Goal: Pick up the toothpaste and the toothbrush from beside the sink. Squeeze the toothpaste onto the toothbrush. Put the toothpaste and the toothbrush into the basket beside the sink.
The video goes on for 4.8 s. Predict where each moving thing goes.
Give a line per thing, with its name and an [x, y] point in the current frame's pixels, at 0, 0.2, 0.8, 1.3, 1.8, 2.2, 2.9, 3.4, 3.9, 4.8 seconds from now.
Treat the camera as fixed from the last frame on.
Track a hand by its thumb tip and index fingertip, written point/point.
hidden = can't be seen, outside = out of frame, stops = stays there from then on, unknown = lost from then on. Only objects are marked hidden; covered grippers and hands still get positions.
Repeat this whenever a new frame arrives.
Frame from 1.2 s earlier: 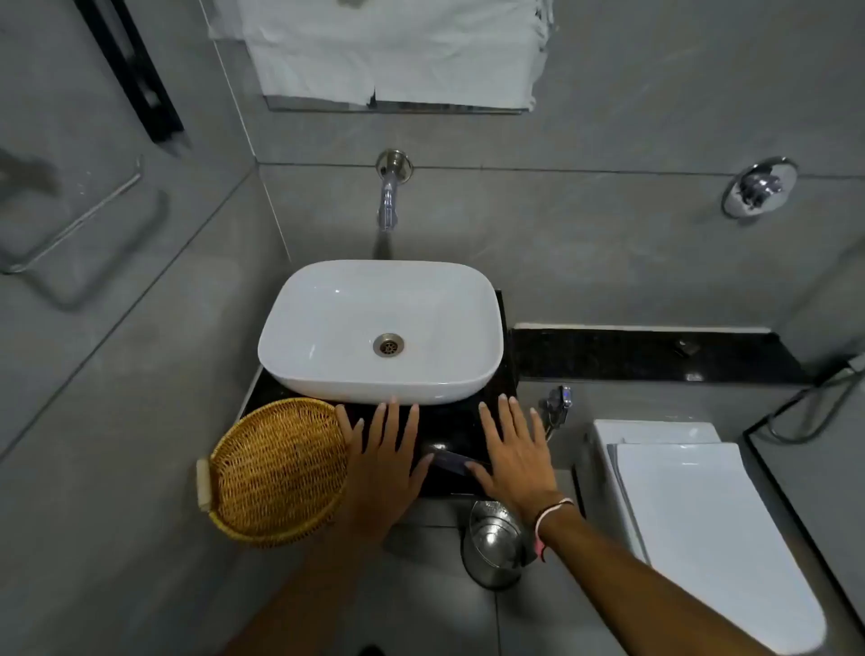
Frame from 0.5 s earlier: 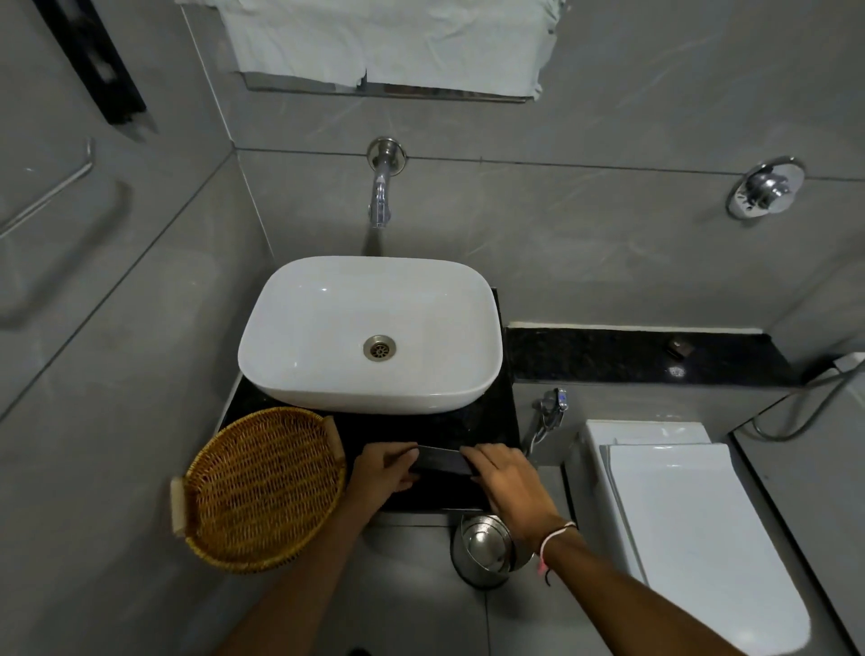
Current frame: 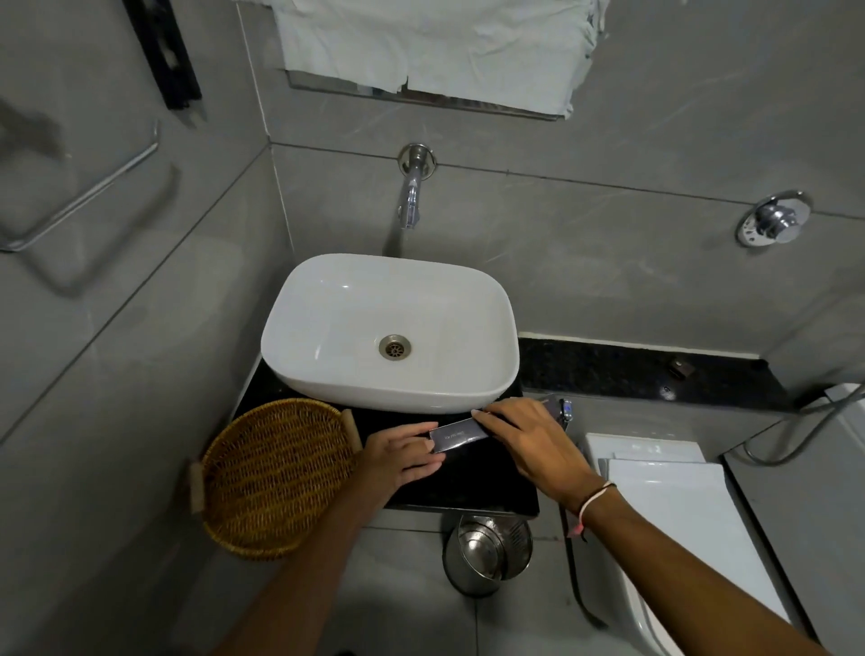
long dark gray box: [493, 423] [490, 422] [487, 423] [495, 402] [487, 396] [546, 404] [573, 556] [525, 533] hidden hidden
small toothpaste tube: hidden hidden hidden [408, 455] [412, 458] [405, 452] [467, 442] [479, 446] [462, 449] [272, 460]
white toothbrush: hidden hidden hidden hidden hidden [424, 433] [489, 430] [497, 432] [484, 436] [318, 460]
left hand: [428, 444]/[435, 426] [426, 446]/[433, 424] [415, 448]/[431, 437] [412, 426]/[431, 428] [420, 441]/[429, 434] [409, 446]/[413, 440] [474, 436]/[476, 431] [488, 435]/[482, 432] [475, 441]/[472, 436] [281, 467]/[262, 438]
right hand: [502, 444]/[479, 410] [501, 445]/[477, 406] [499, 443]/[469, 413] [510, 426]/[474, 391] [505, 422]/[466, 390] [558, 423]/[533, 387] [569, 558]/[575, 564] [525, 558]/[540, 525] [538, 529]/[555, 469] [339, 506]/[355, 500]

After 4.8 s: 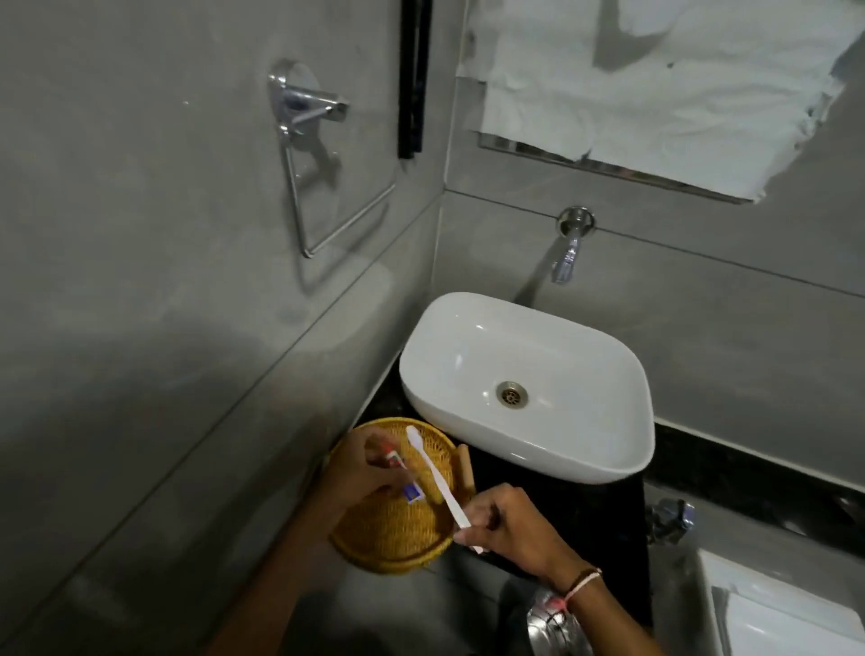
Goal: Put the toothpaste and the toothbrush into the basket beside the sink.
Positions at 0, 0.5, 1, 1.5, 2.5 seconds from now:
small toothpaste tube: [403, 475] [388, 475] [379, 482] [375, 473] hidden
white toothbrush: [445, 488] [429, 449] [412, 448] [406, 450] [401, 453]
left hand: [410, 484]/[396, 451] [396, 471]/[382, 458] [378, 458]/[370, 457] [379, 465]/[372, 464] [380, 459]/[376, 466]
right hand: [457, 542]/[474, 542] [448, 465]/[428, 478] [417, 479]/[404, 473] [403, 480]/[405, 471] [414, 466]/[416, 464]

